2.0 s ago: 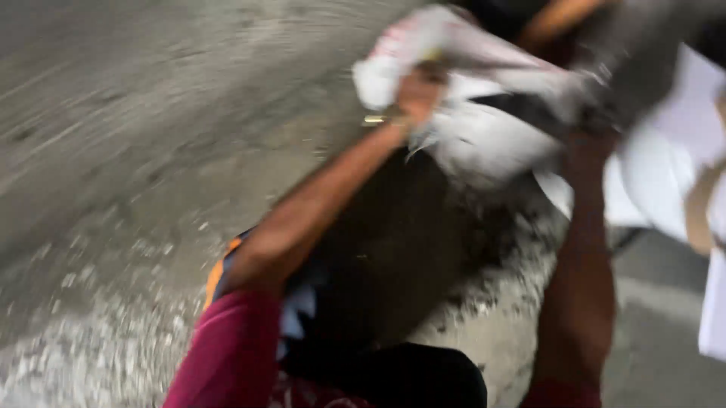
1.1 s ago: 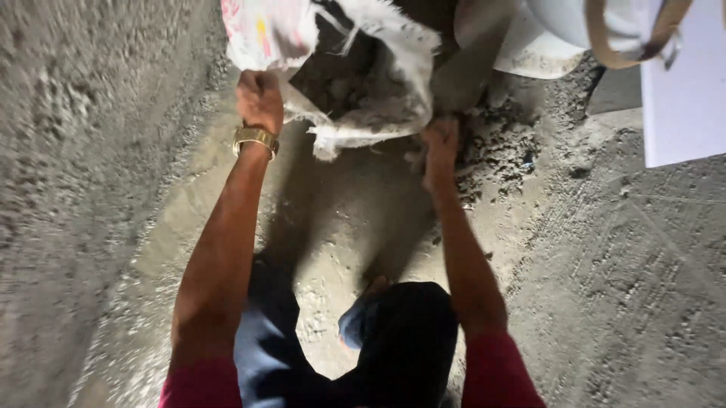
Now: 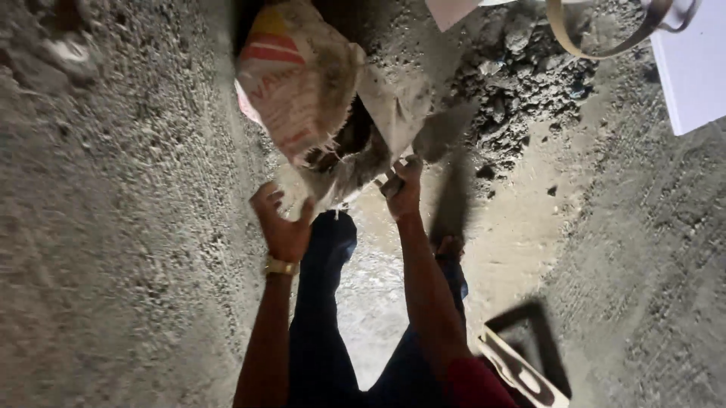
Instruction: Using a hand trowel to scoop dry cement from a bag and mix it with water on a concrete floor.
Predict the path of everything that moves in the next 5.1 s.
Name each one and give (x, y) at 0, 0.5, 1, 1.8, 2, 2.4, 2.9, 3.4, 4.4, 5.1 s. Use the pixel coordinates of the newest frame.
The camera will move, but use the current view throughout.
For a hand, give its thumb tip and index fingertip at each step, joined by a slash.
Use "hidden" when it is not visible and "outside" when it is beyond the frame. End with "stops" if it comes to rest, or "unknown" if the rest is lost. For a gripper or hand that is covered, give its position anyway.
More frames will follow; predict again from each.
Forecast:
white woven cement sack with red print: (327, 102) (310, 95) (308, 104) (317, 107) (314, 105) (268, 104) (308, 132) (313, 140) (326, 135) (314, 137)
pointed metal hand trowel: (440, 136) (429, 137) (385, 118) (375, 107) (374, 99) (349, 71) (373, 107) (396, 133) (408, 137) (323, 14)
left hand: (311, 198)/(274, 183) (313, 194)/(268, 172) (332, 219)/(307, 217) (347, 187)/(346, 186) (334, 179)/(333, 178) (287, 180)/(284, 187) (320, 201)/(323, 193) (331, 207)/(334, 208) (289, 135)/(283, 136) (257, 193)/(259, 189)
right hand: (393, 163)/(406, 166) (357, 159)/(389, 159) (349, 160)/(369, 156) (351, 141)/(357, 141) (349, 138)/(354, 138) (325, 143)/(329, 147) (333, 162)/(345, 170) (358, 175)/(375, 180) (355, 186)/(371, 182) (324, 102)/(336, 89)

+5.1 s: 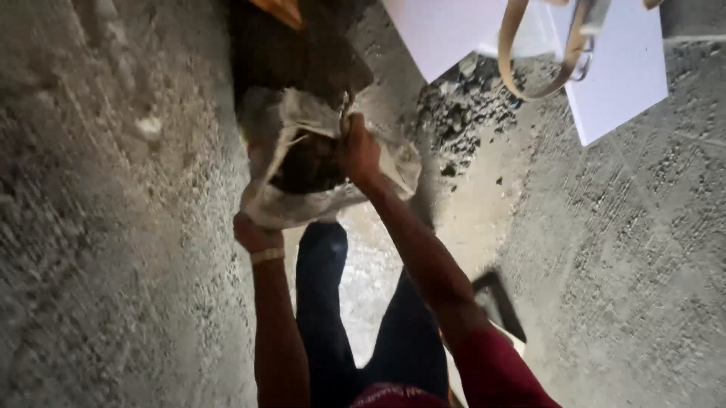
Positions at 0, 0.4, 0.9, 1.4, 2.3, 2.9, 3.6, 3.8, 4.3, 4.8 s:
white woven cement sack with red print: (318, 159) (310, 147) (323, 145) (320, 148) (325, 132) stops
pointed metal hand trowel: (338, 70) (360, 81) (390, 180) (358, 193) (504, 225) (538, 195) (505, 115) (503, 115) (490, 135) (499, 146)
left hand: (274, 213)/(275, 209) (258, 190)/(259, 185) (302, 156)/(271, 139) (286, 129)/(285, 130) (351, 246)/(329, 238) (446, 270)/(439, 258) (411, 234)/(409, 227) (411, 234)/(410, 225) (417, 241)/(417, 229) (416, 247)/(413, 236)
right hand: (341, 139)/(350, 127) (362, 153)/(370, 140) (393, 221)/(401, 213) (395, 239)/(389, 226) (503, 272)/(507, 268) (531, 218)/(533, 219) (502, 130)/(505, 129) (505, 135)/(504, 137) (491, 157)/(494, 151) (501, 174)/(504, 172)

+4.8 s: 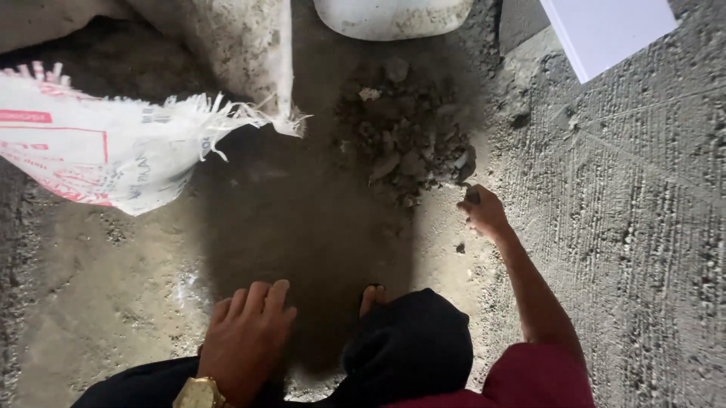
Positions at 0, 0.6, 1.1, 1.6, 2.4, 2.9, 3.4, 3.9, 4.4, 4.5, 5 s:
pointed metal hand trowel: (448, 156) (445, 95) (170, 27) outside (424, 187) (410, 237) (415, 165) (415, 165) (432, 151) (426, 136) (172, 30)
left hand: (291, 314)/(282, 284) (282, 318)/(271, 296) (278, 315)/(267, 304) (265, 309)/(255, 299) (256, 317)/(251, 305) (234, 339)/(236, 310) (244, 316)/(248, 278) (231, 297)/(228, 272) (234, 303)/(228, 280) (237, 303)/(229, 282) (227, 305)/(223, 286)
right hand: (459, 204)/(464, 201) (477, 188)/(479, 187) (220, 63)/(265, 53) (181, 34)/outside (423, 245)/(429, 249) (382, 274)/(392, 266) (407, 200)/(406, 204) (408, 197)/(409, 201) (438, 203)/(439, 200) (438, 195)/(438, 196) (231, 70)/(226, 51)

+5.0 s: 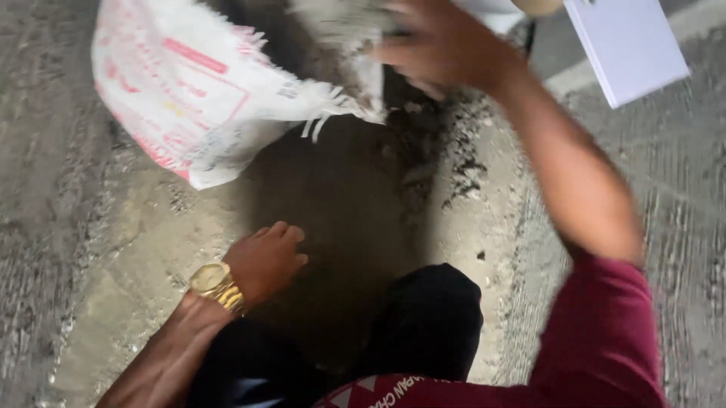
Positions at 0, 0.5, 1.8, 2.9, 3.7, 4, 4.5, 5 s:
pointed metal hand trowel: (340, 20) hidden (385, 196) (527, 122) (539, 143) (537, 118) (496, 113) (491, 108)
left hand: (303, 257)/(297, 243) (289, 273)/(288, 260) (301, 252)/(293, 239) (283, 256)/(276, 240) (273, 252)/(264, 239) (270, 249)/(263, 237) (274, 251)/(268, 241) (264, 251)/(256, 245)

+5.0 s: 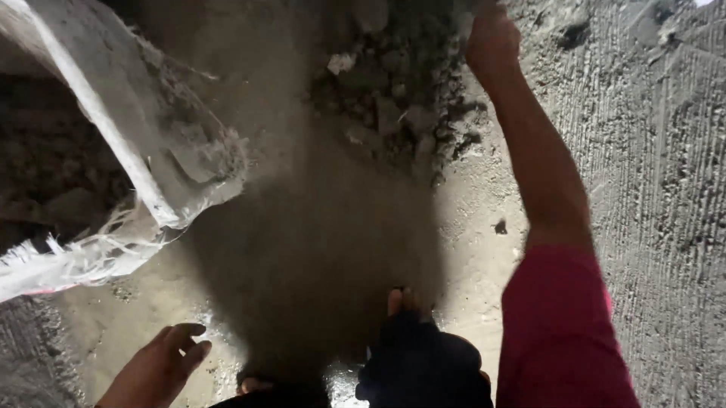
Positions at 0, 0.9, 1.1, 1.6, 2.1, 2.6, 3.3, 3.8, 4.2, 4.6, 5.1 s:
pointed metal hand trowel: (462, 25) (445, 15) (436, 10) (397, 62) (488, 25) (454, 15) (507, 25) (532, 32) (563, 59) (534, 109) (545, 207)
right hand: (478, 47)/(484, 31) (471, 71)/(459, 31) (484, 66)/(465, 25) (469, 111)/(449, 85) (490, 97)/(490, 55) (465, 81)/(468, 54) (507, 89)/(524, 43) (524, 103)/(547, 59) (546, 95)/(567, 56) (522, 182)/(531, 156) (495, 262)/(514, 255)

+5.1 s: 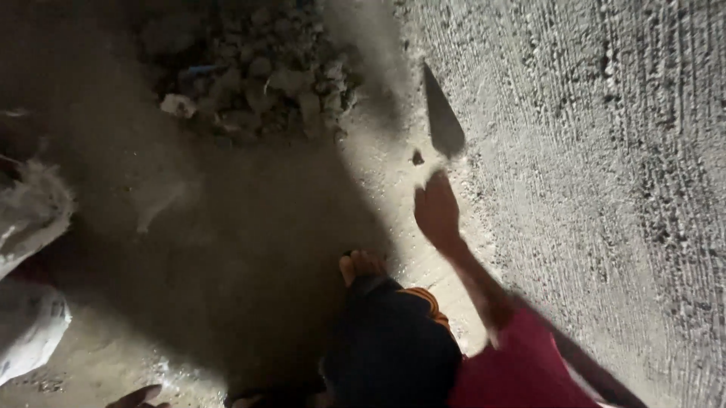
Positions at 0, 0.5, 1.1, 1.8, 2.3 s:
pointed metal hand trowel: (444, 119) (394, 150) (356, 100) (368, 88) (300, 111)
right hand: (419, 189)/(433, 176) (367, 210)/(378, 206) (370, 169)/(374, 135) (380, 157)/(385, 155) (305, 172)/(307, 162)

